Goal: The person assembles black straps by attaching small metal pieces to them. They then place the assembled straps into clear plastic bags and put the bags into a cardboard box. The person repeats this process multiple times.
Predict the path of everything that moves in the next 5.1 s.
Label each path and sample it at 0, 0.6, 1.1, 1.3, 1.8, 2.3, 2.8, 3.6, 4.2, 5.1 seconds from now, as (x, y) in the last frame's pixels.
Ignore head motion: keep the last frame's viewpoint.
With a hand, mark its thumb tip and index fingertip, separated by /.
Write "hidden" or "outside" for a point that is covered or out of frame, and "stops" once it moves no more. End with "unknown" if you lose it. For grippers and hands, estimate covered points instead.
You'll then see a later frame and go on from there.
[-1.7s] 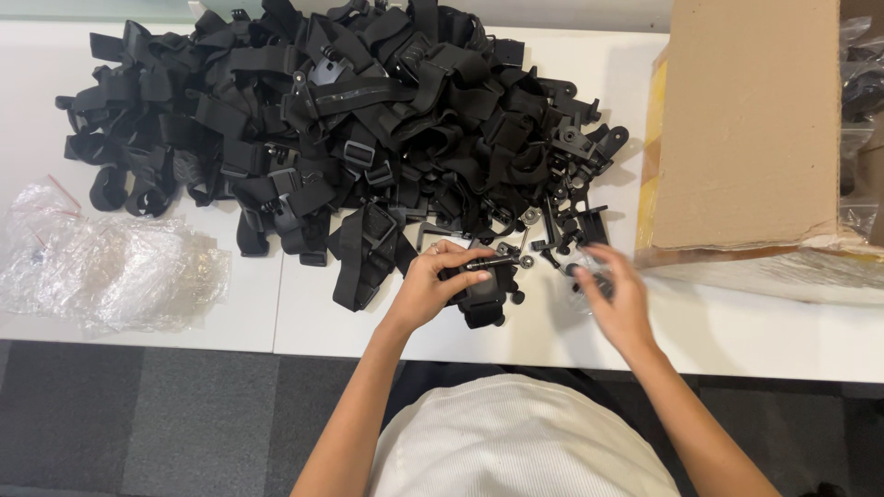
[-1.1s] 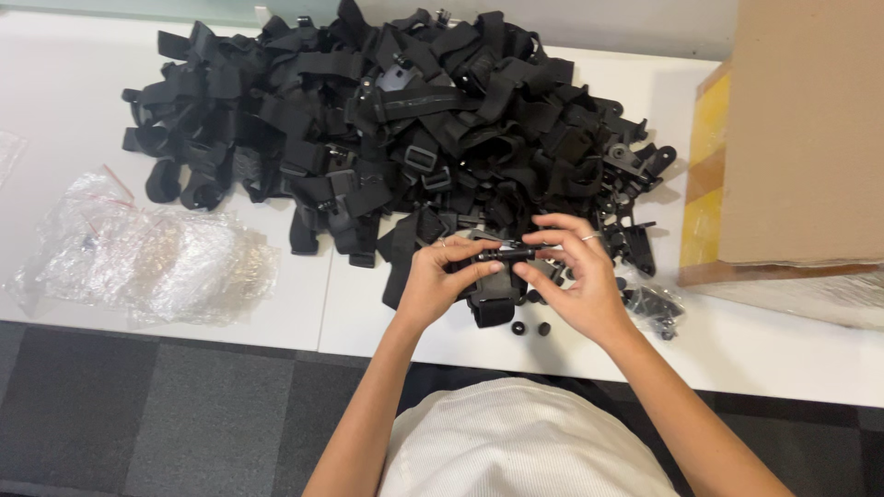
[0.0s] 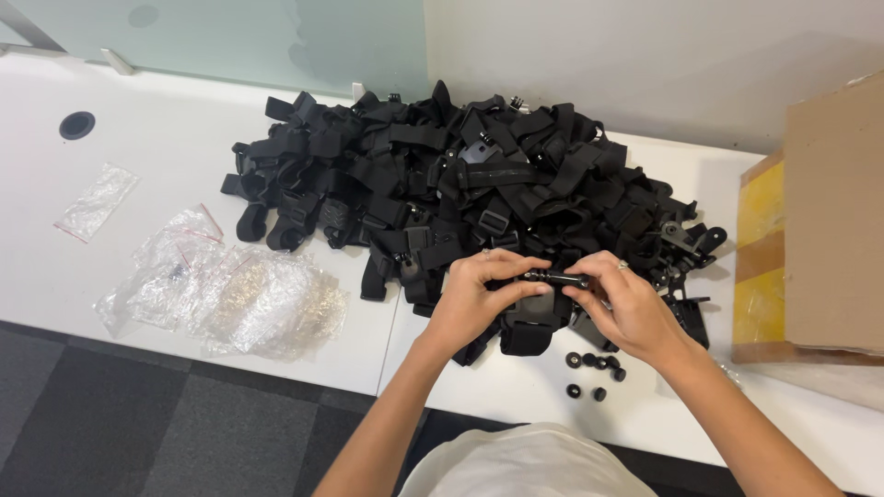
black head strap with mount and thumbscrew: (532, 312) (553, 312) (557, 319) (558, 321) (559, 318) (561, 317) (556, 303) (545, 275) (519, 295) (533, 296)
left hand: (543, 291)/(544, 264) (578, 295)/(580, 265) (585, 297)/(587, 267) (587, 296)/(587, 267) (588, 293)/(590, 266) (593, 291)/(594, 263) (579, 294)/(588, 270) (489, 305)/(486, 285) (470, 298)/(500, 272) (509, 296)/(500, 273)
right hand: (569, 292)/(578, 273) (617, 278)/(616, 282) (627, 271)/(615, 293) (612, 296)/(618, 269) (619, 270)/(617, 269) (612, 284)/(613, 266) (617, 268)/(616, 310) (590, 300)/(585, 305) (563, 319)/(551, 283) (585, 283)/(552, 276)

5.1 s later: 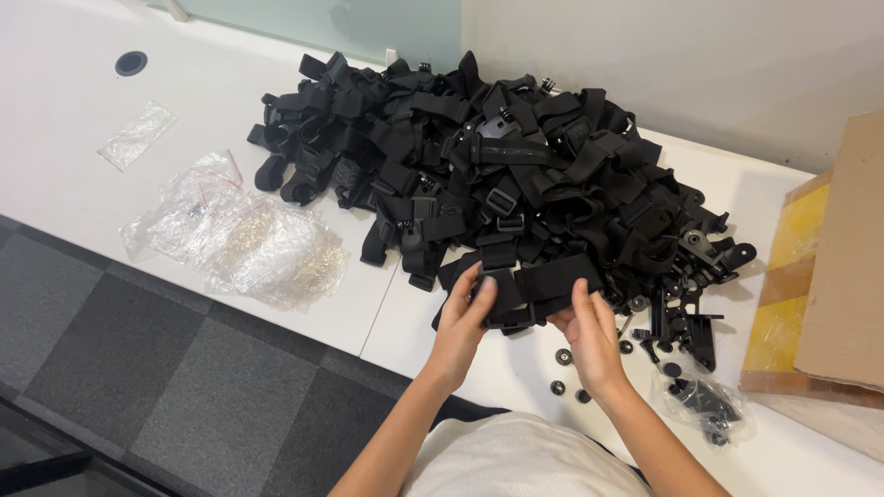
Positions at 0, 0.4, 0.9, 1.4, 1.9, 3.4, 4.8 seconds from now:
black head strap with mount and thumbscrew: (522, 290) (511, 290) (508, 330) (501, 356) stops
clear zip bag: hidden hidden hidden hidden hidden (346, 224) (380, 213)
left hand: (491, 283)/(490, 261) (504, 302)/(462, 249) (492, 322)/(505, 319) (432, 312)/(429, 300) (305, 268)/(289, 247) (264, 230)/(281, 231) (375, 221)/(377, 214)
right hand: (574, 283)/(544, 273) (522, 318)/(538, 269) (523, 339)/(514, 312) (526, 342)/(511, 324) (485, 288)/(475, 258) (366, 215)/(369, 217) (412, 233)/(416, 226)

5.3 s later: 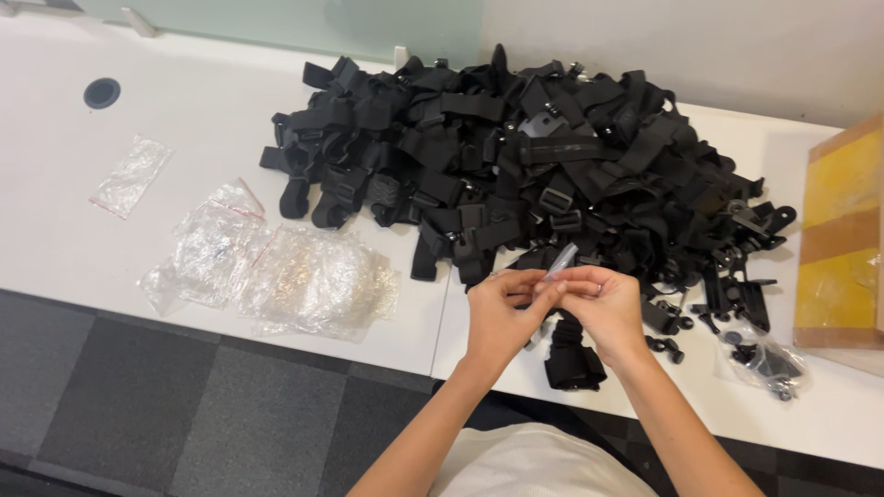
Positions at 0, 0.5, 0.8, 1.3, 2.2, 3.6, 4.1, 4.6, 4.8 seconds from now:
black head strap with mount and thumbscrew: (573, 362) (573, 362) (573, 362) (573, 362) (577, 355) (564, 358) (582, 340) (596, 286) (602, 294)
clear zip bag: (559, 264) (582, 288) (579, 289) (556, 312) (526, 302) (529, 305) (528, 304) (550, 316) (554, 325)
left hand: (557, 286)/(545, 277) (548, 278)/(545, 271) (549, 294)/(571, 285) (518, 315)/(546, 286) (500, 308)/(517, 276) (504, 311)/(518, 279) (501, 311)/(517, 279) (531, 292)/(553, 260) (539, 297)/(561, 273)
right hand: (553, 289)/(553, 278) (618, 286)/(628, 274) (616, 296)/(602, 292) (593, 315)/(596, 294) (592, 352)/(583, 335) (573, 390)/(571, 350) (582, 352)/(580, 333) (597, 297)/(605, 251) (601, 307)/(595, 241)

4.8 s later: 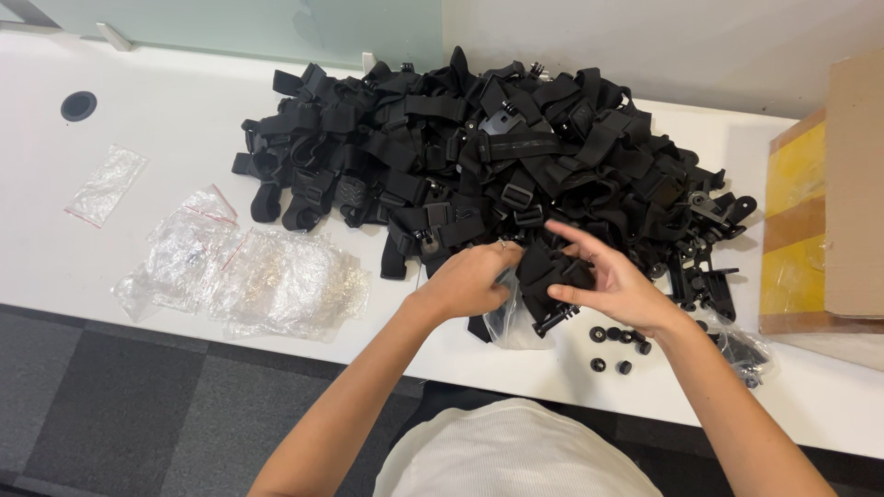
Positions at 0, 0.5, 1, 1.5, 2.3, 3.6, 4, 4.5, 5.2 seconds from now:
black head strap with mount and thumbscrew: (552, 283) (540, 250) (516, 260) (507, 263) (493, 268) (540, 290) (551, 294) (553, 310) (555, 315)
clear zip bag: (511, 315) (511, 296) (469, 229) (469, 230) (449, 235) (508, 260) (537, 284) (552, 308) (556, 313)
left hand: (496, 288)/(518, 264) (481, 279)/(505, 239) (494, 277)/(511, 237) (488, 280)/(499, 235) (476, 287)/(486, 241) (526, 305)/(534, 268) (548, 319)/(552, 277) (517, 307)/(513, 296) (512, 322)/(530, 312)
right hand: (552, 295)/(548, 232) (535, 267)/(555, 245) (515, 288)/(523, 262) (510, 291)/(514, 244) (497, 299)/(500, 258) (541, 315)/(540, 266) (550, 309)/(550, 279) (591, 294)/(575, 294) (599, 317)/(596, 310)

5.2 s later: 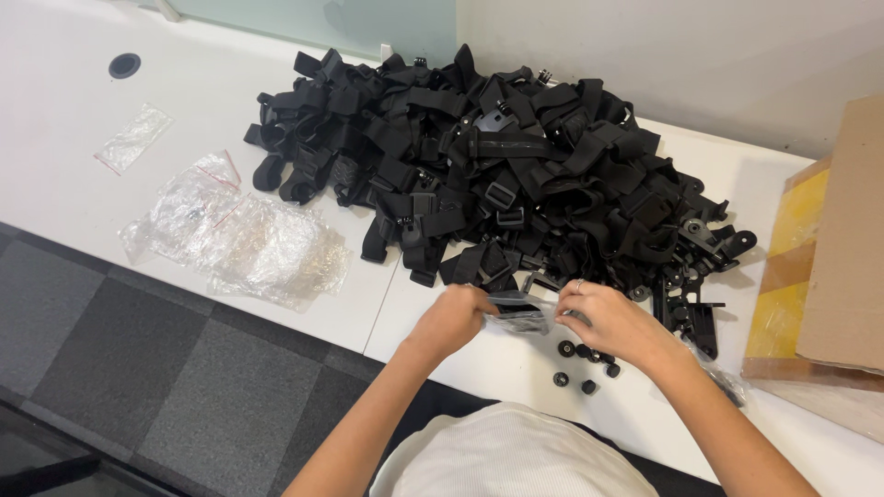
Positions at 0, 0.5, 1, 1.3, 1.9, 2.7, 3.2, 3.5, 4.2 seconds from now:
black head strap with mount and thumbscrew: (518, 313) (524, 313) (523, 310) (526, 309) (527, 309) (522, 310) (507, 308) (506, 308) (647, 302)
clear zip bag: (519, 312) (526, 310) (525, 308) (528, 306) (529, 306) (522, 308) (507, 306) (506, 305) (649, 295)
left hand: (476, 315)/(496, 308) (489, 311)/(492, 304) (491, 304)/(488, 296) (493, 304)/(489, 295) (501, 304)/(501, 296) (510, 304)/(508, 299) (513, 301)/(510, 295) (509, 301)/(511, 296) (645, 281)/(643, 269)
right hand: (560, 321)/(559, 315) (571, 307)/(568, 285) (571, 303)/(570, 296) (567, 300)/(570, 297) (562, 301)/(560, 296) (539, 301)/(541, 297) (525, 300)/(528, 295) (522, 301)/(524, 298) (655, 288)/(715, 302)

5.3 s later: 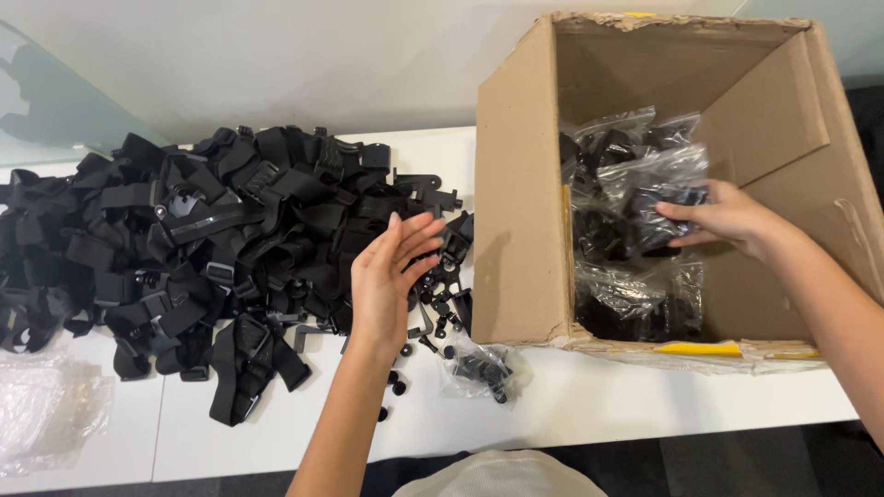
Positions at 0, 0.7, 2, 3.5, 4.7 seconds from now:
black head strap with mount: hidden hidden (17, 250) (286, 361) (302, 350)
left hand: (394, 217)/(431, 217) (310, 289)/(315, 265) (27, 249)/(13, 244) (291, 366)/(317, 356) (309, 351)/(283, 306)
right hand: (660, 206)/(668, 197) (577, 187)/(573, 160) (242, 262)/(254, 238) (430, 319)/(428, 315) (429, 318)/(434, 291)

